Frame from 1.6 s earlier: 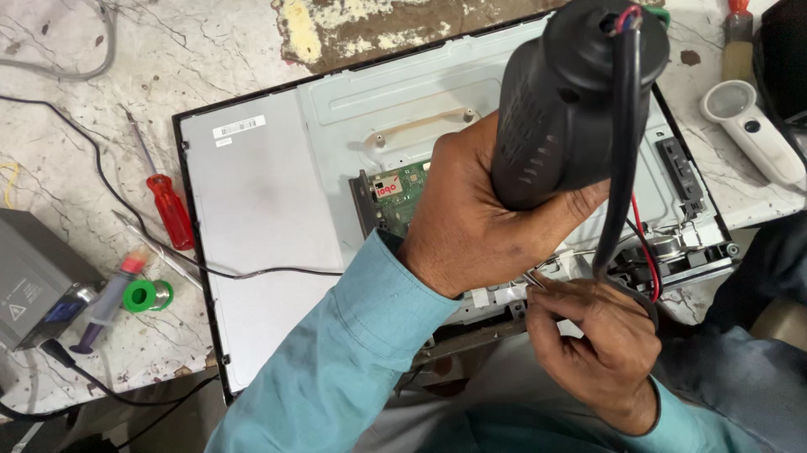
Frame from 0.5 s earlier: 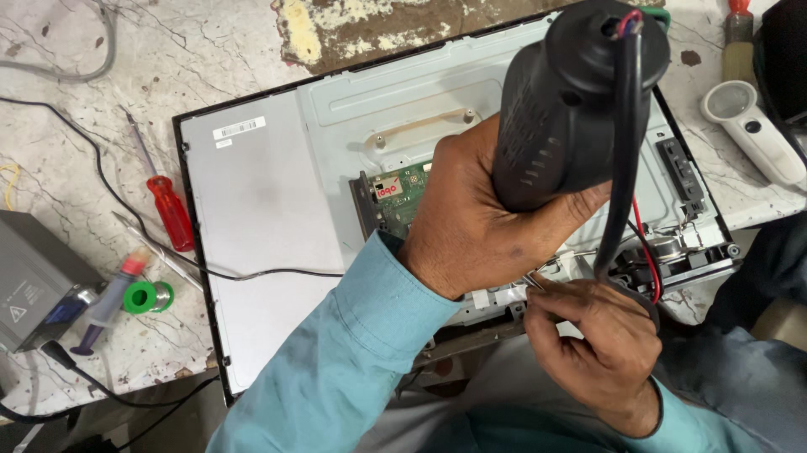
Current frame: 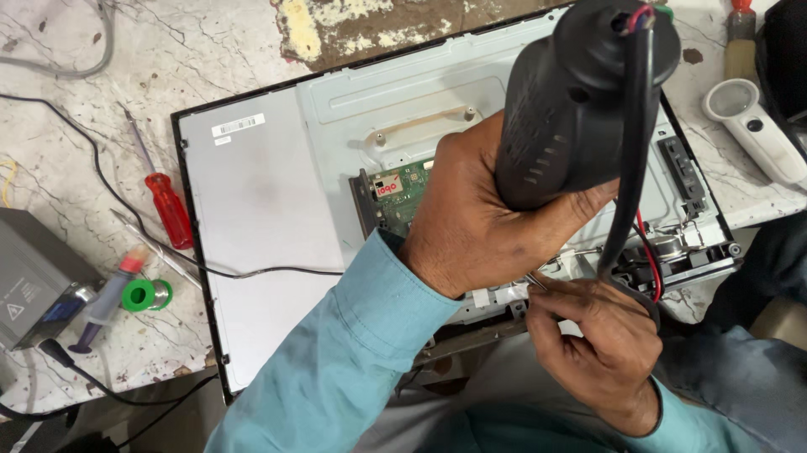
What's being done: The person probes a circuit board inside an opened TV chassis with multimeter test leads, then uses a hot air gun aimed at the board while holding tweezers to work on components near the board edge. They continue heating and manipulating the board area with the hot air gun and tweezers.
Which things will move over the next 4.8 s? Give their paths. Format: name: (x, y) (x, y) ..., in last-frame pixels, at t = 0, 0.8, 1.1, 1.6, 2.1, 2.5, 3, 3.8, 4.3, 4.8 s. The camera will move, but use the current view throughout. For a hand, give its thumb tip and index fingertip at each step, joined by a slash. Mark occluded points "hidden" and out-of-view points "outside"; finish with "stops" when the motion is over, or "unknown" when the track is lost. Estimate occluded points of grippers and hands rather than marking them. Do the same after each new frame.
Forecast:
black hot air gun: (566, 135) (564, 134) (567, 134) (569, 133) (568, 133) (571, 131) (571, 131) (560, 131) (516, 141) (473, 143)
metal tweezers: (537, 283) (538, 283) (538, 282) (538, 282) (542, 279) (540, 281) (539, 282) (582, 263) (598, 229) (573, 211)
left hand: (607, 194)/(592, 150) (605, 194)/(589, 148) (608, 195)/(593, 151) (608, 193)/(596, 147) (609, 192)/(599, 148) (611, 192)/(601, 143) (610, 190)/(600, 141) (613, 183)/(601, 145) (590, 180)/(568, 188) (574, 175)/(543, 187)
right hand: (535, 296)/(544, 291) (535, 297)/(543, 290) (535, 296)/(543, 292) (535, 297)/(541, 292) (545, 289)/(552, 284) (541, 291)/(551, 284) (539, 294)/(549, 284) (582, 271)/(608, 263) (604, 244)/(604, 199) (582, 227)/(579, 211)

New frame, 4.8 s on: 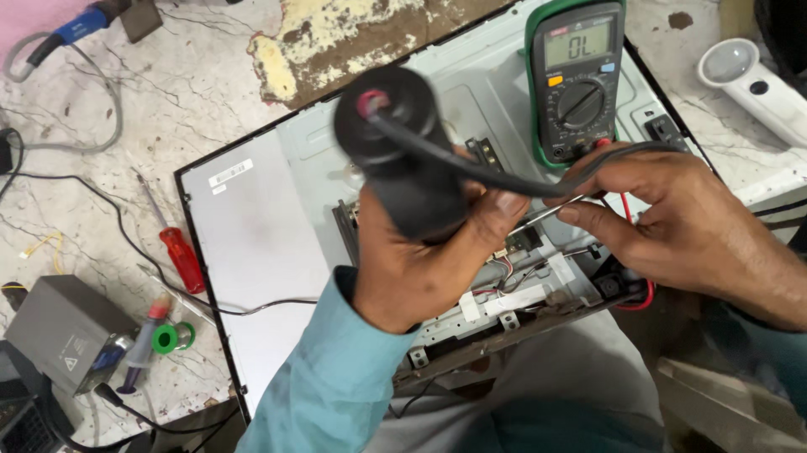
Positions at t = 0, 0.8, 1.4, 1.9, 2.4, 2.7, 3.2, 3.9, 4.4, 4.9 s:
black hot air gun: (409, 174) (370, 238) (429, 283) (413, 243) (413, 234) (412, 230) (409, 231) (409, 254) (408, 243) (409, 252)
metal tweezers: (561, 208) (537, 222) (519, 233) (517, 250) stops
left hand: (514, 192)/(488, 206) (498, 219)/(461, 226) (472, 287)/(426, 303) (381, 225)/(402, 293) (382, 213)/(409, 286) (376, 207)/(414, 278) (390, 211)/(411, 280) (464, 249)/(415, 279) (436, 232)/(417, 278) (453, 245)/(411, 281)
right hand: (572, 223)/(568, 207) (657, 173)/(643, 160) (576, 244)/(529, 211) (549, 259)/(525, 236) (555, 261)/(527, 237) (555, 263)/(524, 238) (556, 264)/(527, 241) (553, 262)/(531, 242) (552, 258)/(530, 241) (553, 264)/(528, 244)

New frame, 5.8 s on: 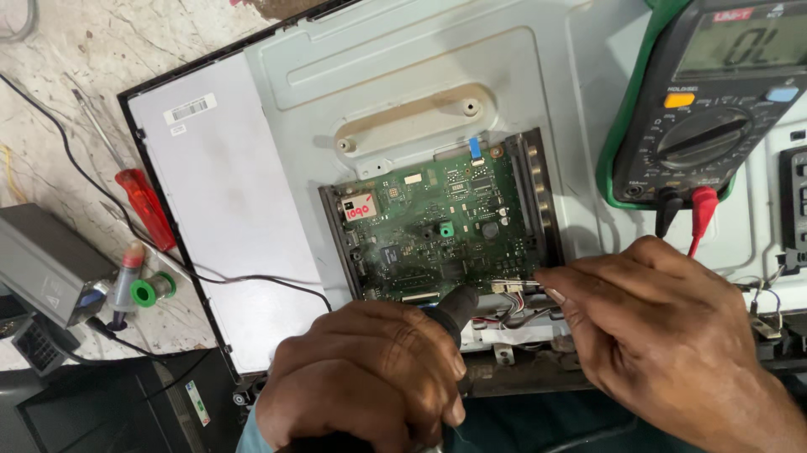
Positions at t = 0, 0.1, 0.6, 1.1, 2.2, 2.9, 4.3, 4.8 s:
black hot air gun: (383, 403) (384, 404) (382, 409) (384, 409) (386, 412) (388, 417) outside outside
metal tweezers: (533, 283) (532, 283) (534, 281) (530, 283) (530, 285) (529, 283) (556, 274) (539, 279)
left hand: (349, 432)/(379, 437) (350, 434)/(378, 437) (327, 448)/(378, 441) (343, 445)/(380, 439) (354, 445)/(383, 440) (351, 452)/(381, 446) outside/(386, 434) outside/(385, 435)
right hand: (566, 297)/(551, 276) (566, 299)/(550, 276) (562, 295)/(550, 272) (568, 299)/(548, 274) (568, 302)/(547, 277) (572, 299)/(550, 273) (567, 295)/(570, 264) (552, 302)/(553, 273)

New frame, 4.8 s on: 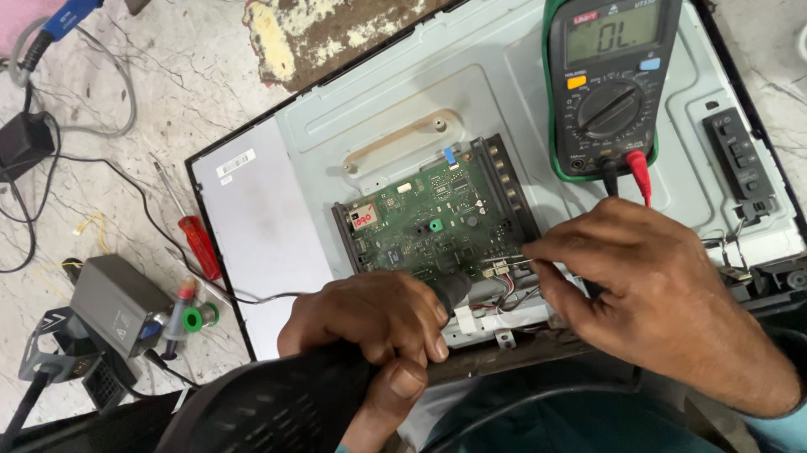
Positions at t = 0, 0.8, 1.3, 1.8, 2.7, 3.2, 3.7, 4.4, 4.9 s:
metal tweezers: (527, 260) (519, 260) (518, 260) (514, 261) stops

